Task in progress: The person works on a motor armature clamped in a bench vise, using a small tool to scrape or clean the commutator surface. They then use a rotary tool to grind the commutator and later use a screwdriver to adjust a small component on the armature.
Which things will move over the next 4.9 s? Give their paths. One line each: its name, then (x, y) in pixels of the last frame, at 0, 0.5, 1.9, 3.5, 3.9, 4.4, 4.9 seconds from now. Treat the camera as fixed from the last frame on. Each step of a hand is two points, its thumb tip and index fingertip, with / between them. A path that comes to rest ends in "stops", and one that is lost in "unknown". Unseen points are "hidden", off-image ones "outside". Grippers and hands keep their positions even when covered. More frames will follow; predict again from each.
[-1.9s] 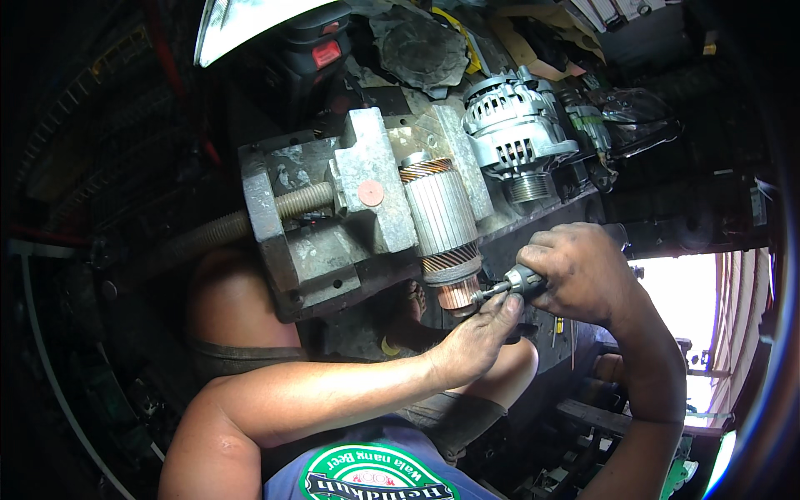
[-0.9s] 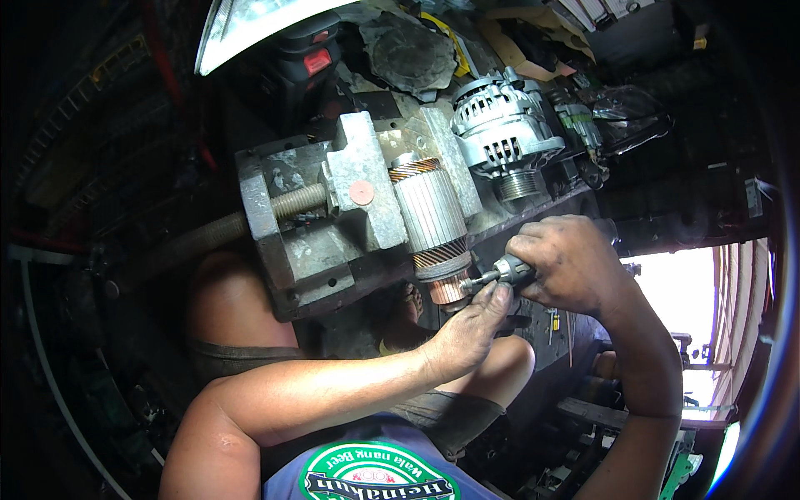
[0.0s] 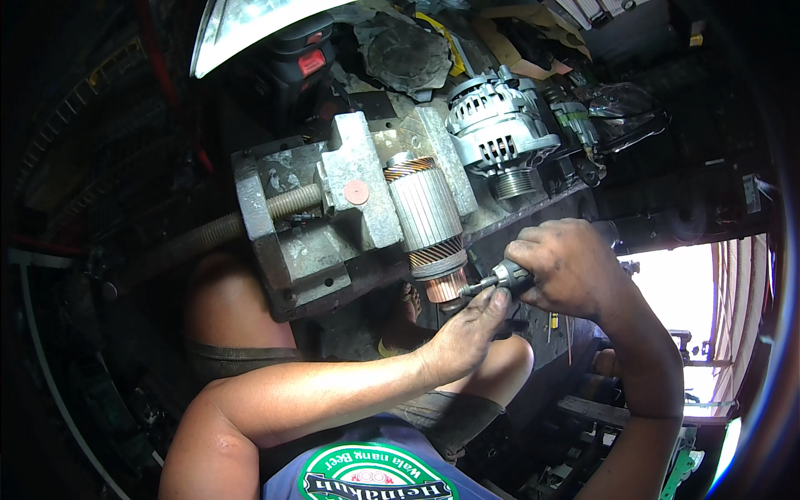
grey corded rotary tool: (528, 266) (525, 268) (498, 349) (421, 412) (429, 414) (429, 413) (426, 403)
left hand: (500, 290)/(518, 285) (497, 293)/(516, 288) (473, 380)/(471, 360) (438, 414)/(434, 405) (445, 419)/(439, 404) (446, 420)/(440, 403) (444, 410)/(435, 393)
right hand: (521, 291)/(521, 262) (518, 293)/(520, 263) (525, 345)/(507, 330) (466, 412)/(463, 391) (470, 411)/(469, 395) (468, 414)/(468, 395) (458, 396)/(451, 382)

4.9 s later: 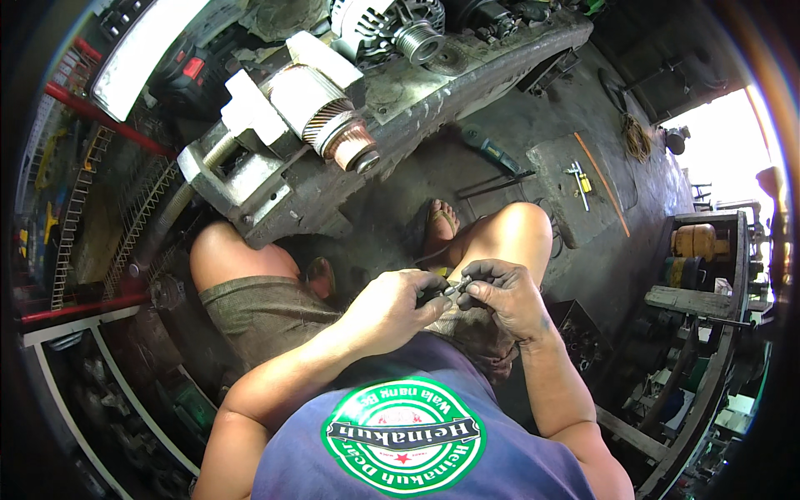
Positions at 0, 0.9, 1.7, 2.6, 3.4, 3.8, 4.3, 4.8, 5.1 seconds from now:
grey corded rotary tool: (432, 300) (432, 297) (424, 311) (444, 295) (479, 302) (459, 308) (452, 299) (447, 298) (444, 297)
slim silver screwdriver: (581, 189) (581, 189) (581, 189) hidden (506, 282) hidden hidden hidden hidden
left hand: (448, 303)/(440, 287) (447, 303)/(437, 289) (458, 290)/(459, 284) (466, 307)/(456, 287) (482, 311)/(476, 298) (475, 310)/(475, 296) (470, 311)/(458, 300) (465, 309)/(448, 300) (461, 307)/(449, 299)
right hand: (469, 286)/(461, 273) (466, 286)/(460, 275) (475, 288)/(469, 272) (586, 179)/(580, 160) (504, 255)/(505, 242) (457, 274)/(454, 263) (462, 277)/(458, 274) (476, 290)/(469, 286) (477, 289)/(474, 286)

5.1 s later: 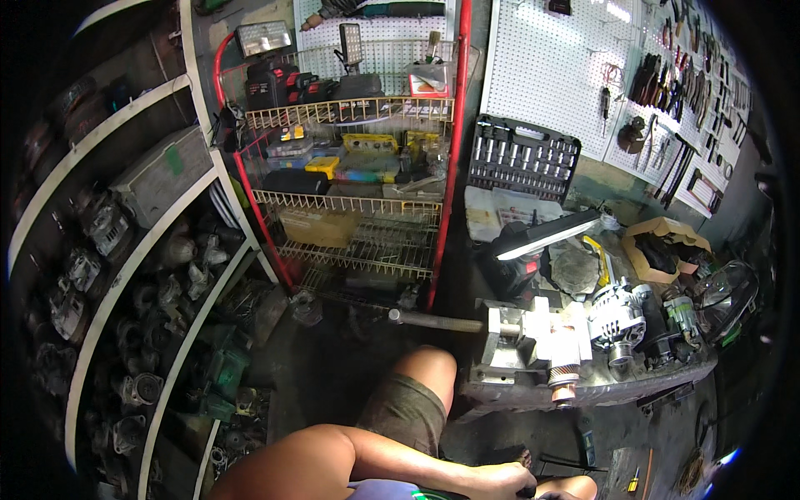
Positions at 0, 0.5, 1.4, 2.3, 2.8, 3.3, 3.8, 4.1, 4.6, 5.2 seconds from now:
grey corded rotary tool: (523, 494) (524, 491) (507, 488) outside (494, 477) (509, 494) (508, 495) (512, 494) (526, 490) (520, 496)
slim silver screwdriver: hidden hidden outside outside (643, 495) (636, 498) stops
small flat metal wrench: (638, 471) (638, 471) (638, 471) hidden hidden hidden (625, 462) outside (548, 497) outside
left hand: outside/(520, 498) (524, 499)/(530, 490) outside/(521, 492) (539, 495)/(521, 495) (542, 452)/(531, 458) (527, 494)/(519, 497) outside outside/(523, 499) (539, 496)/(530, 497) outside
right hand: outside outside/(548, 492) outside/(557, 491) (543, 496)/(550, 485) outside (640, 482)/(642, 481) (620, 482)/(628, 474) outside/(547, 496) outside/(549, 496) outside/(548, 495)

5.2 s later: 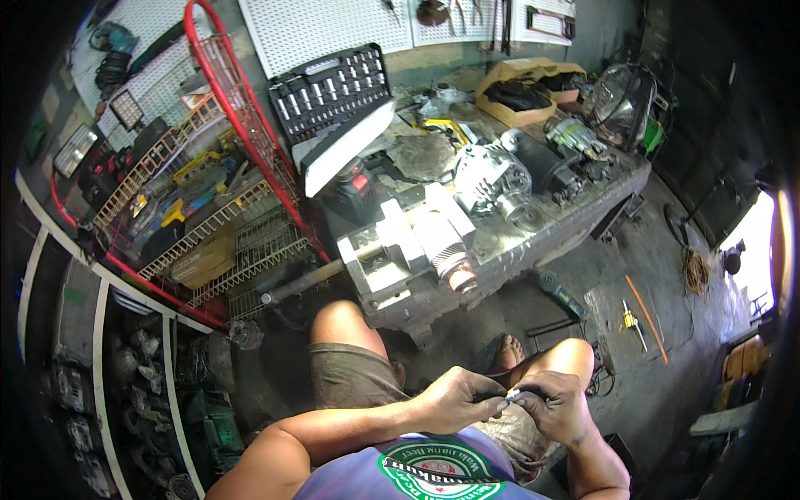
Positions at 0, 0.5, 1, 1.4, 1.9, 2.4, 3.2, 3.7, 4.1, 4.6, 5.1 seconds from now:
grey corded rotary tool: (488, 400) (493, 396) (496, 394) (496, 399) (478, 408) (468, 410) (469, 421) (469, 420) (464, 419) (449, 422) (462, 424)
small flat metal wrench: (515, 396) (517, 394) (518, 393) (514, 399) (510, 400) (503, 401) (504, 411) (507, 410) (508, 416) (503, 421) (491, 418)
left hand: (505, 404)/(504, 401) (506, 400)/(509, 397) (506, 399)/(507, 398) (504, 410)/(505, 402) (495, 415)/(498, 406) (487, 416)/(489, 405) (487, 427)/(487, 420) (490, 427)/(490, 420) (488, 427)/(491, 416) (486, 434)/(488, 424) (480, 432)/(483, 427)
right hand: (513, 404)/(516, 385) (525, 396)/(513, 390) (524, 387)/(516, 388) (522, 393)/(511, 394) (523, 405)/(516, 399) (513, 413)/(508, 400) (514, 434)/(503, 409) (512, 424)/(506, 409) (513, 427)/(507, 434) (512, 430)/(514, 429) (510, 442)/(501, 419)

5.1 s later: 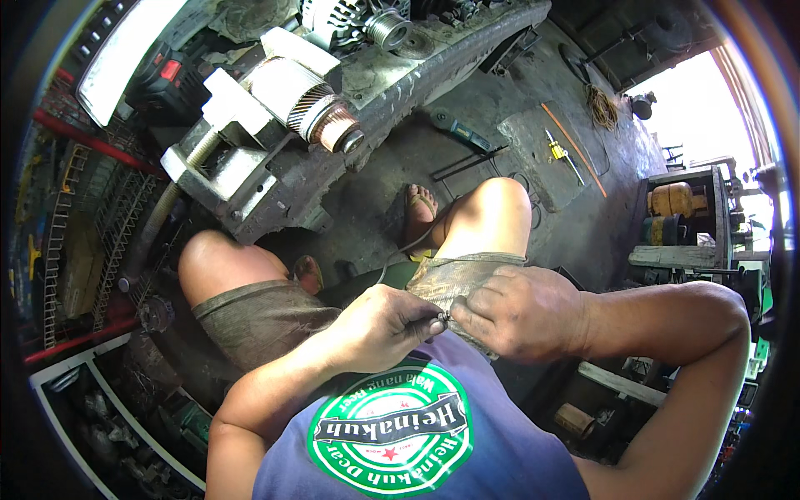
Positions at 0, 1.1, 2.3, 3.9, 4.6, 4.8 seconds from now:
grey corded rotary tool: (412, 325) (412, 315) (411, 312) (419, 328) (419, 343) (419, 337)
small flat metal wrench: (451, 317) (445, 301) (437, 298) (457, 324) (455, 340) (455, 333)
left hand: (439, 329)/(438, 319) (438, 320)/(433, 320) (426, 315)/(421, 315) (437, 338)/(437, 328) (440, 351)/(442, 341) (441, 344)/(442, 336)
right hand: (483, 334)/(460, 309) (461, 314)/(442, 292) (449, 315)/(441, 301) (465, 328)/(480, 323) (478, 351)/(476, 335) (481, 345)/(475, 328)

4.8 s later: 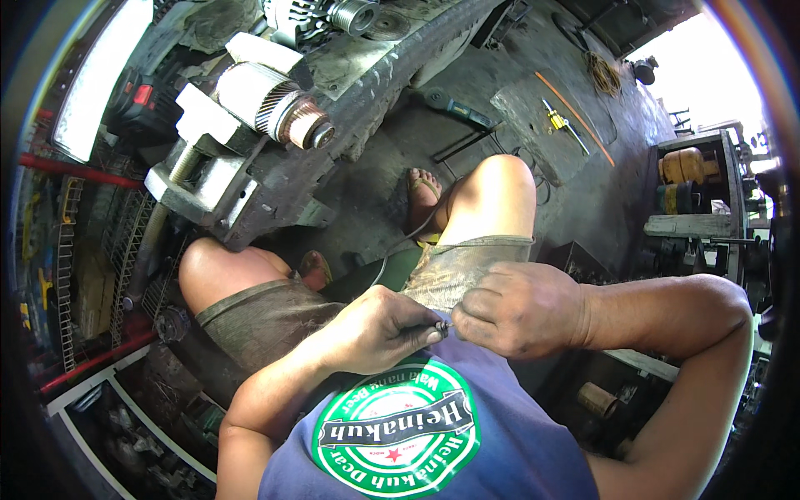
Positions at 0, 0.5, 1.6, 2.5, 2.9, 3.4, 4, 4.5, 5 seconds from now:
grey corded rotary tool: (415, 330) (418, 326) (300, 337) (291, 315) (315, 293) (301, 312) (300, 305) (287, 299) (284, 293)
small flat metal wrench: (451, 325) (452, 320) (397, 310) (384, 305) (391, 288) (379, 275) (384, 284) stops
left hand: (438, 337)/(440, 328) (437, 329)/(436, 321) (287, 315)/(310, 319) (277, 282)/(304, 261) (338, 267)/(347, 252) (294, 266)/(299, 242) (275, 248)/(285, 226) (238, 231)/(256, 215) (226, 220)/(241, 208)
right hand: (480, 337)/(472, 319) (479, 334)/(464, 320) (398, 325)/(396, 305) (380, 319)/(381, 302) (385, 299)/(385, 284) (372, 270)/(373, 274) stops

